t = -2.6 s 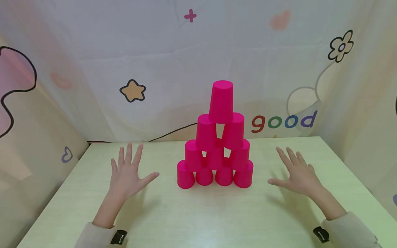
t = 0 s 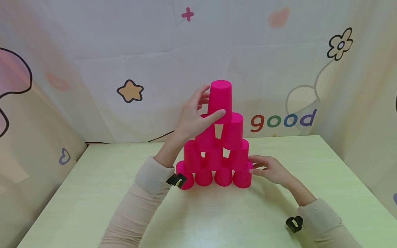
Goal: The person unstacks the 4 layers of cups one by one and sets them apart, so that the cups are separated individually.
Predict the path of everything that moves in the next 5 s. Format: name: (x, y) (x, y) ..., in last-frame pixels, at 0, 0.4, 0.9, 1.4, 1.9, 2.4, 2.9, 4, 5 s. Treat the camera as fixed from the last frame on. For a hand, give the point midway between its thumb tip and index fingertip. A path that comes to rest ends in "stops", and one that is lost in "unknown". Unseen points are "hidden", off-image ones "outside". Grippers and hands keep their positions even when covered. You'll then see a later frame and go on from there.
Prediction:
pink plastic cup: (220, 102) (219, 102) (208, 103) (192, 112) (175, 127) (157, 141) (142, 151) (135, 170) (135, 177)
left hand: (217, 101) (219, 102) (209, 104) (194, 112) (179, 126) (165, 138) (150, 146) (143, 164) (142, 158)

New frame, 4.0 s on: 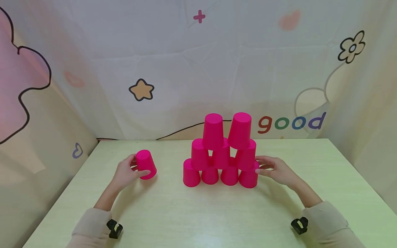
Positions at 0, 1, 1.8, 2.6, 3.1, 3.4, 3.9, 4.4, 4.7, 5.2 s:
pink plastic cup: (213, 132) (213, 132) (213, 132) (213, 132) (214, 131) (214, 131) (214, 131) (204, 131) (195, 131) (175, 131)
left hand: (152, 160) (151, 155) (171, 142) (202, 130) (213, 128) (216, 129) (214, 129) (205, 129) (197, 130) (179, 129)

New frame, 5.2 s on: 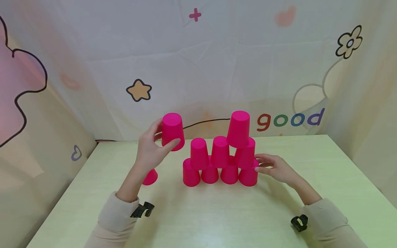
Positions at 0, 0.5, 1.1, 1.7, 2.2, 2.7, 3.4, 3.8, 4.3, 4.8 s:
pink plastic cup: (173, 132) (153, 131) (135, 141) (120, 154) (121, 163) (123, 172) (127, 175) stops
left hand: (177, 129) (158, 129) (141, 136) (128, 149) (129, 156) (130, 165) (127, 161) (125, 151) (138, 144) (154, 138)

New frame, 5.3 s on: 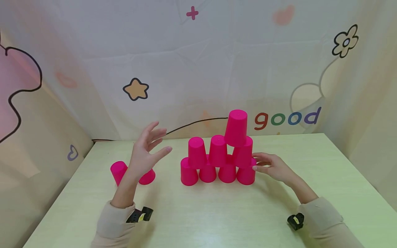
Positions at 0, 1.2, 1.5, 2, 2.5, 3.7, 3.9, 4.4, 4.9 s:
pink plastic cup: (236, 128) (236, 128) (236, 128) (237, 128) (237, 128) (207, 125) (200, 127) (175, 124) (157, 130)
left hand: (169, 134) (216, 127) (227, 126) (237, 123) (239, 124) (208, 123) (202, 124) (179, 122) (163, 127)

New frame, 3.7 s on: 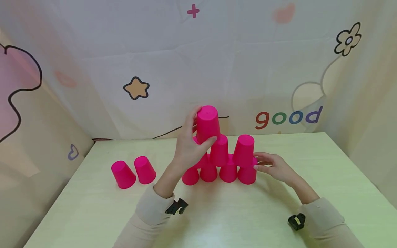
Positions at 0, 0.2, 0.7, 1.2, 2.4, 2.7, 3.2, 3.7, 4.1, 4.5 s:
pink plastic cup: (208, 125) (201, 126) (175, 124) (157, 129) (113, 145) (107, 148) (92, 154) (86, 164) (92, 173) (97, 179)
left hand: (210, 123) (203, 124) (180, 121) (164, 126) (120, 140) (114, 143) (100, 147) (93, 155) (98, 164) (103, 169)

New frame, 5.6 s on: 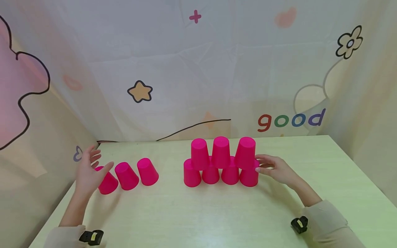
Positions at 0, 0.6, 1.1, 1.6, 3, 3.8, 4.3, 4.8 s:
pink plastic cup: (200, 154) (200, 154) (200, 154) (200, 154) (200, 154) (176, 151) (168, 154) (168, 161)
left hand: (113, 151) (131, 146) (151, 147) (170, 147) (204, 150) (181, 147) (174, 150) (174, 156)

